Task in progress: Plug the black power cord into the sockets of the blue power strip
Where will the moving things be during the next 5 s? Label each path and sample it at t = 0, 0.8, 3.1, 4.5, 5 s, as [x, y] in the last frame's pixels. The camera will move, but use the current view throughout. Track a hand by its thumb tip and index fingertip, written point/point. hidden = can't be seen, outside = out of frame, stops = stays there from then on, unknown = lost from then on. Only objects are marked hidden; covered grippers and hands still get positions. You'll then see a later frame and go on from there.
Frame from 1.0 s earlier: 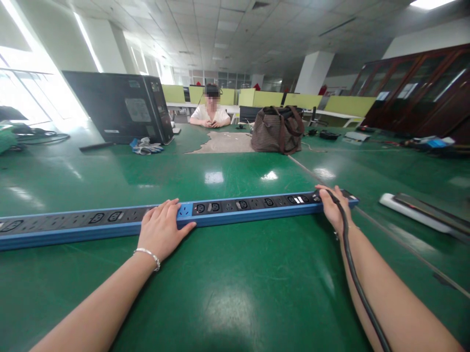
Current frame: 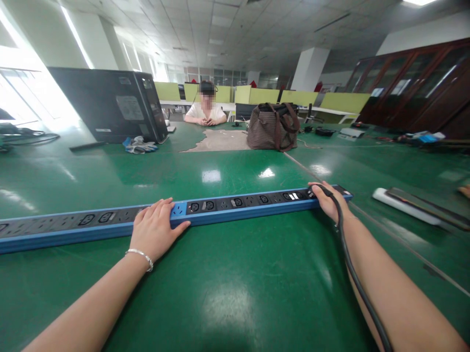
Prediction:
black power cord with plug: [314, 188] [317, 193] hidden [325, 190] [327, 190]

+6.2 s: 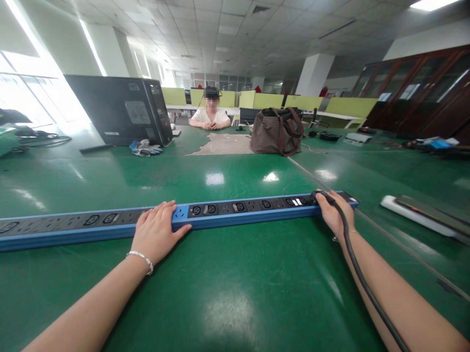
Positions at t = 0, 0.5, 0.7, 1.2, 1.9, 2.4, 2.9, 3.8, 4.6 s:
black power cord with plug: [320, 196] [319, 198] [320, 197] [319, 197] [317, 191] [283, 198] [281, 200] [283, 201] [280, 198]
right hand: [319, 195]/[316, 193] [317, 199]/[317, 193] [316, 199]/[316, 194] [316, 199]/[316, 194] [320, 191]/[316, 189] [285, 197]/[283, 190] [280, 200]/[278, 194] [279, 201]/[278, 195] [279, 197]/[278, 187]

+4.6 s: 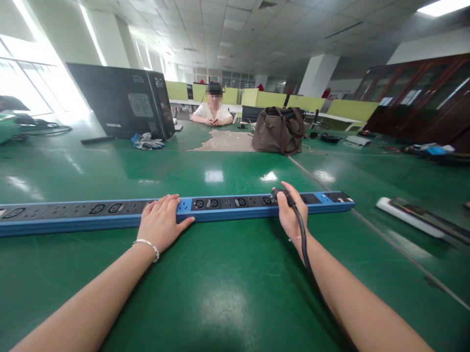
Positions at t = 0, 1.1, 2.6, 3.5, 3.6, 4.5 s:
black power cord with plug: [281, 195] [231, 198] [227, 202] [233, 204] [233, 204] [234, 188]
left hand: [191, 217]/[180, 201] [191, 217]/[181, 200] [193, 217]/[183, 200] [229, 205]/[233, 197] [228, 205]/[234, 197] [234, 193]/[237, 180]
right hand: [280, 194]/[279, 184] [227, 199]/[228, 194] [226, 211]/[227, 192] [240, 203]/[233, 197] unknown

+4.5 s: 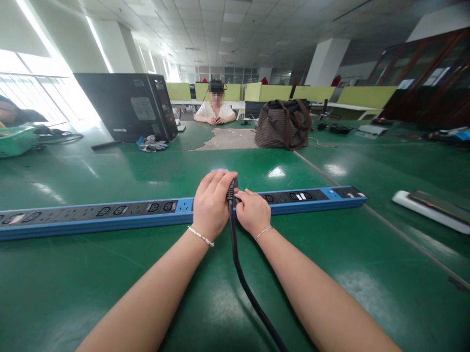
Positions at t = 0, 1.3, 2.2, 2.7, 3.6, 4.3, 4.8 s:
black power cord with plug: [232, 187] [180, 203] [182, 206] [182, 205] [117, 204] [133, 206] [134, 206]
left hand: [233, 192]/[235, 179] [185, 206]/[187, 195] [187, 210]/[187, 196] [187, 208]/[186, 196] [119, 205]/[121, 195] [136, 210]/[136, 198] [135, 211]/[136, 199]

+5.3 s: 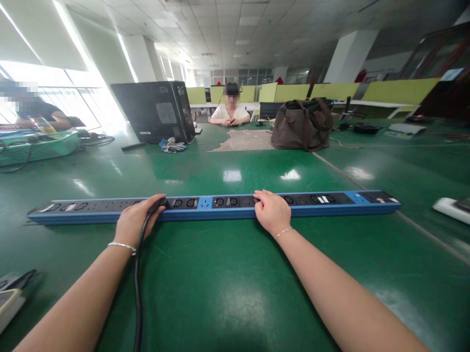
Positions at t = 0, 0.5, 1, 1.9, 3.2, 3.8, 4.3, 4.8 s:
black power cord with plug: [161, 202] [157, 195] [202, 200] [205, 203] [201, 206] [215, 180] [250, 195] [248, 200]
left hand: [164, 207]/[164, 196] [160, 198]/[156, 186] [205, 203]/[205, 192] [210, 210]/[208, 194] [201, 211]/[200, 198] [210, 212]/[201, 197] stops
right hand: [261, 202]/[253, 196] [260, 202]/[253, 197] [261, 202]/[253, 196] [255, 203]/[248, 196] [204, 206]/[199, 202] [218, 183]/[208, 171] [250, 197]/[245, 188] [249, 200]/[240, 192]

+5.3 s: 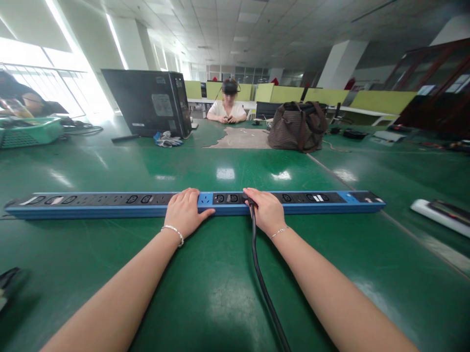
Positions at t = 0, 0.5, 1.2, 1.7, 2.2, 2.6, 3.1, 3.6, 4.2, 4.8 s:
black power cord with plug: [248, 199] [248, 199] [248, 198] [272, 182] [279, 189] [305, 189] [305, 193] stops
right hand: [250, 201]/[242, 192] [249, 201]/[242, 193] [250, 200]/[244, 192] [271, 184]/[269, 174] [280, 191]/[276, 183] [306, 193]/[302, 185] [304, 197]/[300, 188] [302, 201]/[298, 192] [300, 199]/[299, 190] [300, 196]/[300, 191]

